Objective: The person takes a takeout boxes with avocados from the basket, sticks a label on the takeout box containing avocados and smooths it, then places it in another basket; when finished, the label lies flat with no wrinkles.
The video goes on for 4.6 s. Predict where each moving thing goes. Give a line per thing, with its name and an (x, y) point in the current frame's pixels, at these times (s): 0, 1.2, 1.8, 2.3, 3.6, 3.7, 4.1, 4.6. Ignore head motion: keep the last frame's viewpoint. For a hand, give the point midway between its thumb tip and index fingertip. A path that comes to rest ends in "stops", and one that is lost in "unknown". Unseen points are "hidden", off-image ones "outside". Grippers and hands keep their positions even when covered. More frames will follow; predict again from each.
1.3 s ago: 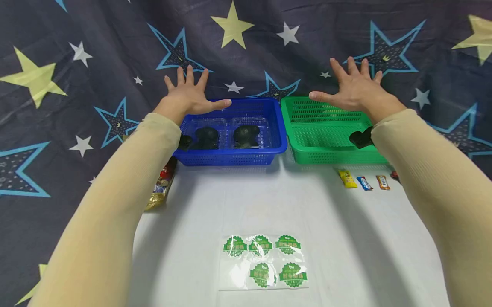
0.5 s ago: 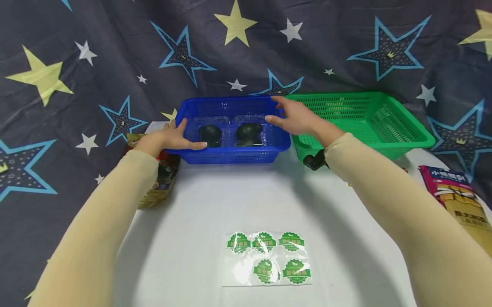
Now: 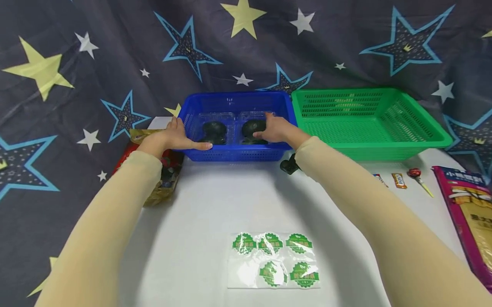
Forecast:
clear plastic box of avocados: (254, 130) (257, 127) (273, 103) (263, 160) (263, 190) stops
right hand: (268, 122) (265, 115) (294, 88) (299, 146) (289, 185) stops

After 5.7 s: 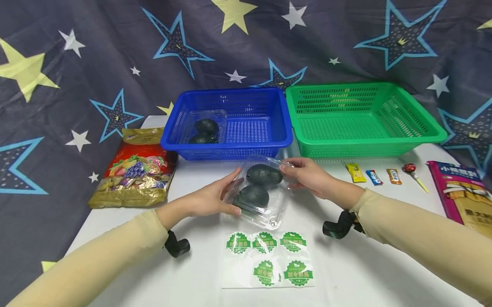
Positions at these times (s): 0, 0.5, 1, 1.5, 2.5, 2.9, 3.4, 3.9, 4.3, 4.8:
clear plastic box of avocados: (259, 190) (264, 188) stops
left hand: (248, 188) (246, 178) (246, 172) unknown
right hand: (288, 165) (301, 178) (307, 180) (304, 172) (300, 171) (304, 169) (319, 205) (291, 228) (258, 233) (240, 241)

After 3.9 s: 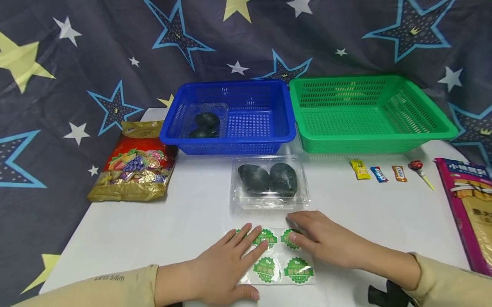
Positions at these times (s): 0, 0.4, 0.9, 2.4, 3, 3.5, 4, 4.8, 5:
round green label sticker: (240, 239) (240, 239) (236, 241) (266, 174) stops
left hand: (273, 271) (273, 284) (273, 289) (279, 242) (265, 210) (265, 212) (260, 194) (256, 179) (257, 179)
right hand: (293, 226) (259, 231) (241, 238) (266, 170) (264, 171) (275, 176) (279, 188) (271, 191) (263, 189)

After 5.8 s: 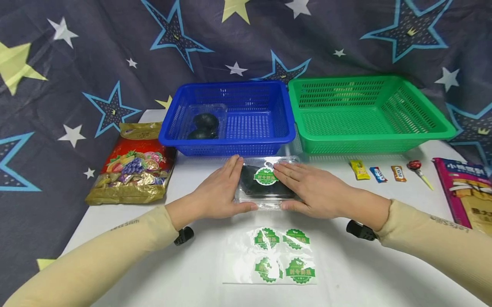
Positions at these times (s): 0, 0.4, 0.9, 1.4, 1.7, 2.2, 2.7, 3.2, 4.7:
right hand: (284, 190) (276, 201) (259, 192) (274, 189) (278, 193) (262, 200) (267, 188) (277, 189) (272, 186)

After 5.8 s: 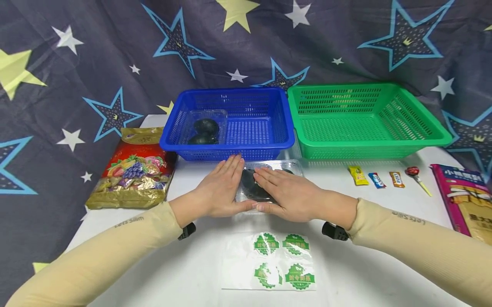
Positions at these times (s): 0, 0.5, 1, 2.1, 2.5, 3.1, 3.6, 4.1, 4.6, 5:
right hand: (263, 191) (282, 196) (262, 198) (264, 199) (263, 189) (286, 197) (270, 204) (265, 190) (283, 195) (269, 205)

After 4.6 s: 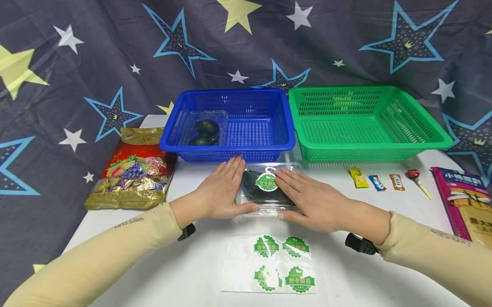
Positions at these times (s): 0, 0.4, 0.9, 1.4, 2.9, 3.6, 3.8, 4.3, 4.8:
right hand: (283, 197) (270, 207) (269, 205) (288, 205) (263, 201) (284, 207) (275, 203) (259, 195) (281, 201)

